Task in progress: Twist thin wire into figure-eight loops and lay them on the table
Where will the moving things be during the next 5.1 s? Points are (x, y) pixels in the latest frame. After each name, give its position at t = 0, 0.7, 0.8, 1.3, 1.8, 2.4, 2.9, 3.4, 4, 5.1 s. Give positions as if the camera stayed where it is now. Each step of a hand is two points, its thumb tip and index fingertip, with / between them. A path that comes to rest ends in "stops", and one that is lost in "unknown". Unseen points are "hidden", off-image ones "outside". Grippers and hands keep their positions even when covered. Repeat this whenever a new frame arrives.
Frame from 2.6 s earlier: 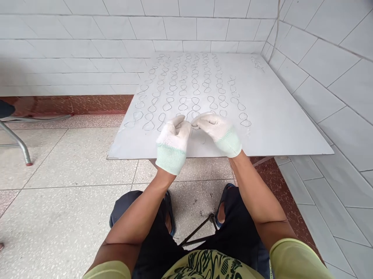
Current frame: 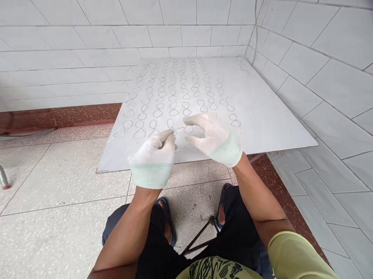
thin wire piece: (180, 129) (183, 134) (183, 135) (183, 134) (184, 135) (184, 135) (182, 137) (185, 133) (189, 136) (198, 132)
left hand: (169, 137)/(177, 136) (179, 139)/(185, 141) (179, 140)/(185, 142) (179, 139)/(184, 140) (180, 140)/(186, 142) (181, 141)/(187, 151) (179, 142)/(184, 150) (179, 137)/(185, 144) (182, 135)/(182, 138) (186, 141)/(184, 147)
right hand: (187, 133)/(181, 122) (183, 132)/(183, 140) (183, 133)/(184, 142) (183, 132)/(185, 143) (187, 133)/(183, 140) (186, 133)/(183, 140) (186, 136)/(186, 143) (191, 127)/(187, 120) (186, 129)/(192, 141) (199, 108)/(208, 130)

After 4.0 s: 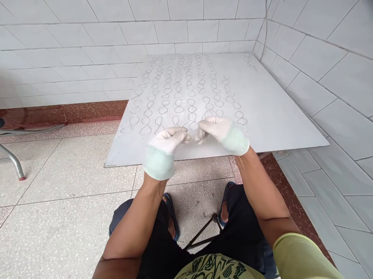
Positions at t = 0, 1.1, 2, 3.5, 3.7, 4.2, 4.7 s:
thin wire piece: (194, 132) (204, 128) (187, 121) (185, 138) (186, 137) (184, 135) (182, 132)
left hand: (187, 131)/(187, 134) (192, 137)/(190, 143) (179, 131)/(179, 142) (180, 136)/(178, 147) (179, 134)/(180, 144) (178, 134)/(177, 142) (175, 132)/(176, 141)
right hand: (191, 125)/(197, 138) (206, 103)/(214, 126) (193, 133)/(204, 147) (184, 138)/(195, 140) (182, 134)/(196, 139) (179, 133)/(199, 142) (184, 129)/(194, 138)

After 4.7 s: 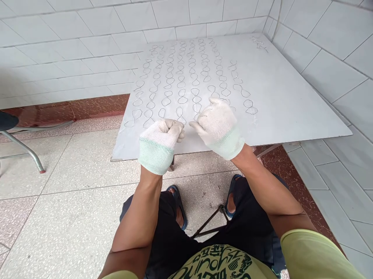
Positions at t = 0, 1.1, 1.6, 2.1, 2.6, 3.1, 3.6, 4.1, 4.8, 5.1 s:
thin wire piece: (187, 124) (189, 124) (190, 122) (185, 119) (186, 119) (185, 118) (183, 123) (179, 127) stops
left hand: (179, 124)/(181, 134) (183, 123)/(188, 132) (186, 123)/(190, 134) (179, 120)/(181, 130) (182, 120)/(185, 132) (179, 115)/(182, 128) (181, 116)/(179, 125) (177, 122)/(173, 132) (180, 124)/(175, 136) (170, 112)/(174, 135)
right hand: (188, 120)/(199, 130) (195, 122)/(193, 129) (192, 124)/(192, 130) (191, 124)/(187, 128) (188, 129)/(181, 124) (190, 124)/(188, 131) (186, 125)/(185, 134) (181, 131)/(182, 138) (181, 132)/(181, 139) (192, 133)/(186, 139)

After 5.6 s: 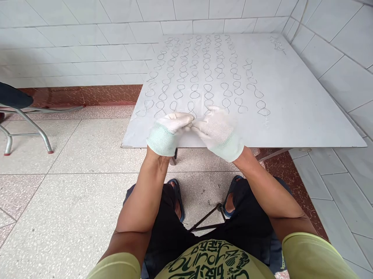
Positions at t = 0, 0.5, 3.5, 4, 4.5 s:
thin wire piece: (193, 122) (195, 120) (202, 130) stops
left hand: (195, 118)/(187, 127) (192, 105)/(189, 118) (198, 129)/(198, 133) (196, 128)/(193, 138) (193, 128)/(190, 135)
right hand: (194, 126)/(194, 130) (200, 123)/(200, 131) (207, 130)/(205, 140) (206, 128)/(216, 140) (206, 129)/(221, 138)

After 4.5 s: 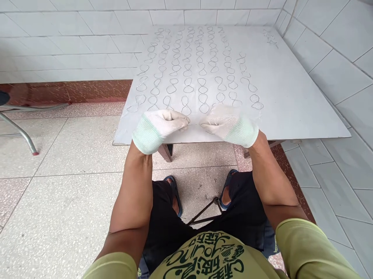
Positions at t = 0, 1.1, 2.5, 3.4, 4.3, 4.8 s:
thin wire piece: (195, 124) (196, 119) (195, 112) (194, 113) (194, 115) (189, 117)
left hand: (187, 123)/(184, 130) (190, 119)/(187, 128) (191, 112)/(193, 116) (190, 112)/(191, 111) unknown
right hand: (201, 124)/(215, 132) (199, 119)/(204, 130) (196, 112)/(189, 122) (191, 114)/(192, 128) (195, 103)/(195, 121) (191, 112)/(194, 126)

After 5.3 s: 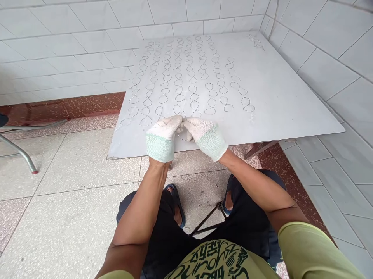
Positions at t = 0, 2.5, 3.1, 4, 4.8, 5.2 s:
thin wire piece: (183, 124) (186, 127) (189, 130) (188, 125) (188, 127) (189, 128)
left hand: (184, 116)/(179, 130) (184, 127)/(183, 129) unknown
right hand: (181, 121)/(179, 132) (189, 125)/(186, 129) (190, 125)/(192, 132) (190, 124)/(192, 132) (190, 127)/(195, 136) (189, 130)/(196, 139)

